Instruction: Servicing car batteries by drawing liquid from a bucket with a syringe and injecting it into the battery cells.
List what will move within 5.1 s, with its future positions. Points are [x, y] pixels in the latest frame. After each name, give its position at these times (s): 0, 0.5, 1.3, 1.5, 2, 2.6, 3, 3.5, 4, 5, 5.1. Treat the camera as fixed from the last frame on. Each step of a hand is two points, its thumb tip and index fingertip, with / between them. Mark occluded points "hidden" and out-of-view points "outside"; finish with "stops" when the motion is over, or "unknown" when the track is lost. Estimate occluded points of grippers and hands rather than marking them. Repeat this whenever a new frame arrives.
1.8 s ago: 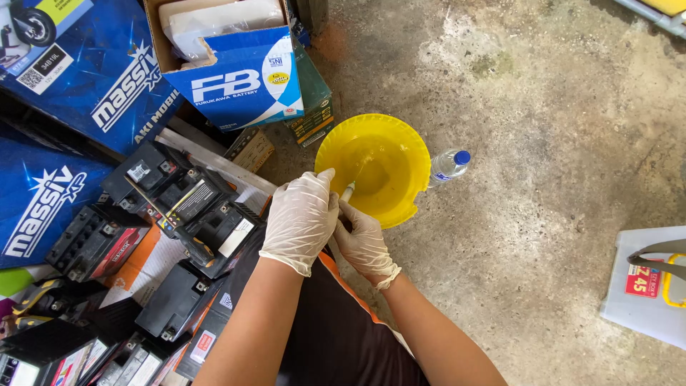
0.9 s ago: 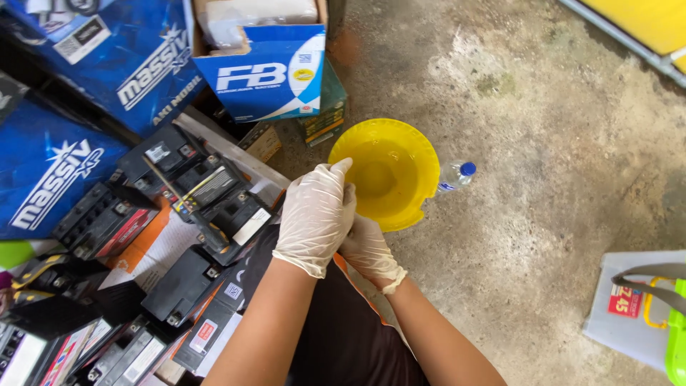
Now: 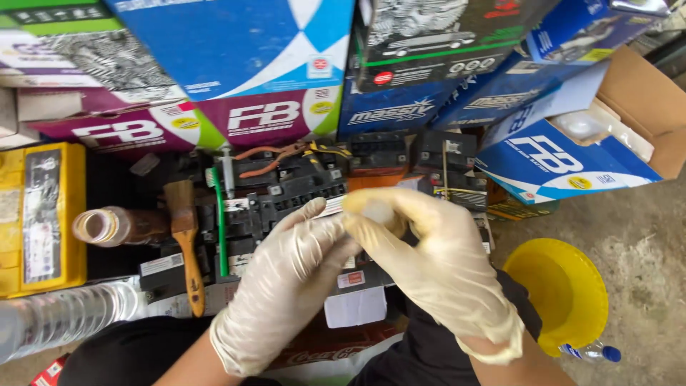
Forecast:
clear plastic syringe with green needle hub: [375, 213] [291, 143] [308, 138] [306, 139] [302, 150] [302, 155] [305, 161] [305, 164] [299, 150] stops
left hand: [356, 243]/[361, 221] [305, 175]/[308, 132] [320, 168]/[315, 134] [317, 165]/[321, 142] [313, 171]/[322, 149] [314, 178]/[321, 166] [315, 184]/[318, 153] [314, 184]/[320, 157] [310, 171]/[322, 155] [314, 173]/[322, 153] [315, 173]/[321, 159]
right hand: [351, 222]/[346, 207] [284, 130]/[269, 109] [310, 131]/[303, 111] [308, 134]/[301, 113] [298, 143]/[288, 128] [300, 149]/[288, 142] [302, 153]/[287, 151] [302, 160]/[288, 152] [296, 132]/[283, 128] [291, 122]/[284, 119] [290, 122]/[288, 117]

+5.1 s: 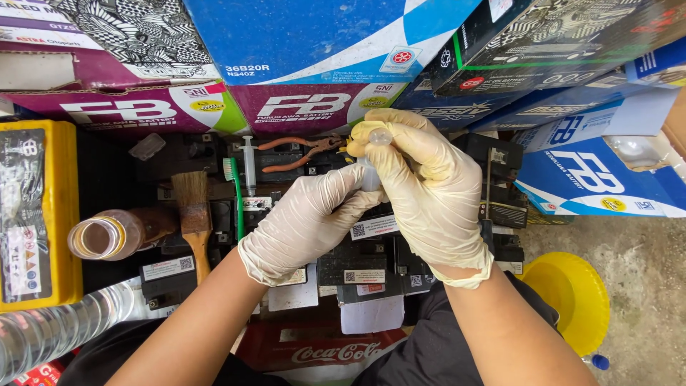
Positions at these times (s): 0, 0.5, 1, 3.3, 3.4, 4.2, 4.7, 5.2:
clear plastic syringe with green needle hub: [371, 167] [366, 169] [364, 168] [379, 180] [379, 180] [379, 181] [387, 181] [392, 173]
left hand: [378, 199]/[384, 180] [375, 197]/[388, 178] [374, 194]/[386, 180] [356, 189]/[367, 174] [365, 170]/[382, 201] [369, 169]/[397, 132] [376, 176]/[402, 142] [408, 197]/[398, 174]
right hand: [373, 146]/[366, 135] [365, 146]/[357, 136] [365, 143]/[358, 134] [386, 160]/[363, 144] [387, 158]/[364, 145] [392, 150]/[367, 139] [398, 152]/[367, 144] [411, 147]/[385, 138]

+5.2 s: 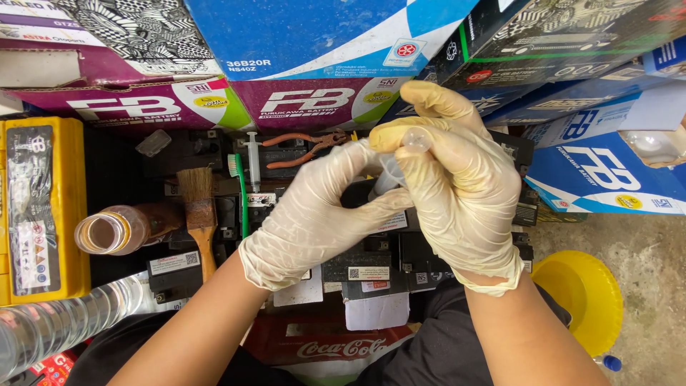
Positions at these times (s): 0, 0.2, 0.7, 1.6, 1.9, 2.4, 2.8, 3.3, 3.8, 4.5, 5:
clear plastic syringe with green needle hub: [392, 170] [391, 171] [387, 173] [393, 173] [390, 167] [394, 160] [415, 168] [544, 300] [608, 379] [652, 378] [599, 354]
left hand: [410, 196]/[400, 172] [404, 194]/[407, 150] [393, 197]/[405, 155] [396, 202]/[401, 173] [395, 201]/[404, 166] [386, 188]/[406, 145] [376, 180]/[394, 141] [425, 254]/[452, 223] [638, 357]/[635, 322] outside/[667, 359] [613, 332]/[586, 316]
right hand: [411, 144]/[385, 135] [400, 146]/[383, 131] [391, 151]/[381, 134] [408, 138]/[399, 122] [408, 132]/[400, 118] [411, 117]/[395, 107] [445, 128]/[431, 105] [544, 314]/[489, 251] outside outside [601, 382]/[613, 348]

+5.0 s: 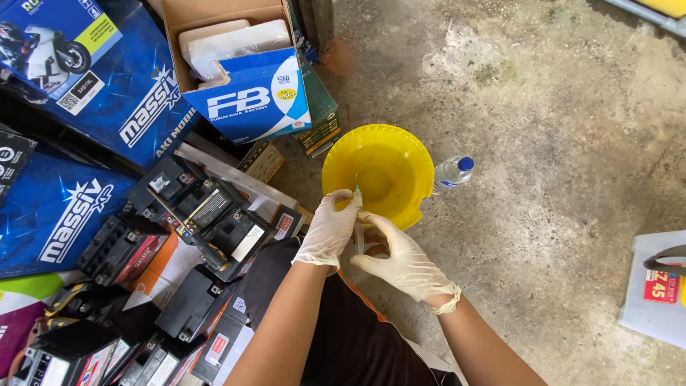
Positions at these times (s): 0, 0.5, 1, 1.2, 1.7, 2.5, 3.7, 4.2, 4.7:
clear plastic syringe with green needle hub: [359, 223] [374, 208] [385, 201] [382, 203] [371, 202] [370, 201] [373, 199] stops
left hand: [359, 193]/[351, 195] [393, 213]/[372, 201] [395, 216]/[379, 183] [393, 220]/[381, 187] [368, 218]/[360, 202] [370, 202]/[358, 197] [375, 206]/[372, 200] [368, 207]/[363, 203] [358, 176]/[363, 183]
right hand: [345, 259]/[353, 213] [357, 234]/[364, 202] [380, 216]/[382, 193] [378, 218]/[379, 197] [354, 228]/[364, 202] [349, 224]/[352, 202] [363, 208]/[359, 195] [359, 205]/[353, 196] [357, 200]/[358, 185]

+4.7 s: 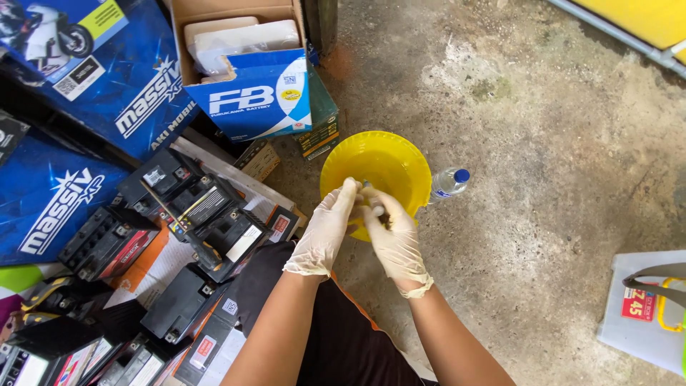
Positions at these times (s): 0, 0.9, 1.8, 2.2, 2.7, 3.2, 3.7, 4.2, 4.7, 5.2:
clear plastic syringe with green needle hub: [373, 200] outside outside outside outside outside outside outside outside outside
left hand: [363, 180]/[365, 187] outside outside outside outside outside outside outside outside outside
right hand: [359, 204]/[361, 188] outside outside outside outside outside outside outside outside outside

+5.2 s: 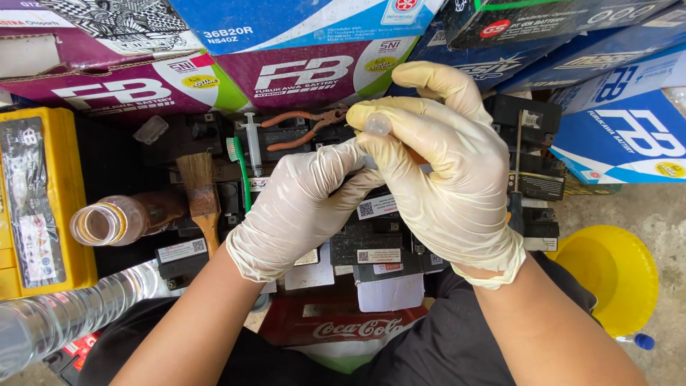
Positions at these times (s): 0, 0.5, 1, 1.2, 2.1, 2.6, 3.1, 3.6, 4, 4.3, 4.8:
clear plastic syringe with green needle hub: [373, 153] [370, 148] [371, 147] [368, 146] [365, 140] [374, 141] [380, 143] [383, 143] [382, 141] [385, 140] [377, 152]
left hand: [381, 175]/[388, 136] [379, 173]/[386, 140] [381, 176]/[387, 135] [381, 175]/[395, 136] [374, 166]/[394, 145] [362, 155]/[380, 109] [369, 136]/[385, 147] [370, 139]/[408, 122] [375, 142]/[405, 155] [374, 140]/[406, 134] [366, 146]/[399, 105]
right hand: [367, 130]/[362, 110] [369, 115]/[364, 103] [368, 108]/[365, 96] [363, 103]/[361, 97] [363, 104]/[358, 104] [361, 119]/[360, 108] [382, 107]/[366, 111] [383, 102]/[373, 95] [388, 95]/[378, 83] [387, 95]/[383, 84] [373, 114]/[370, 108]

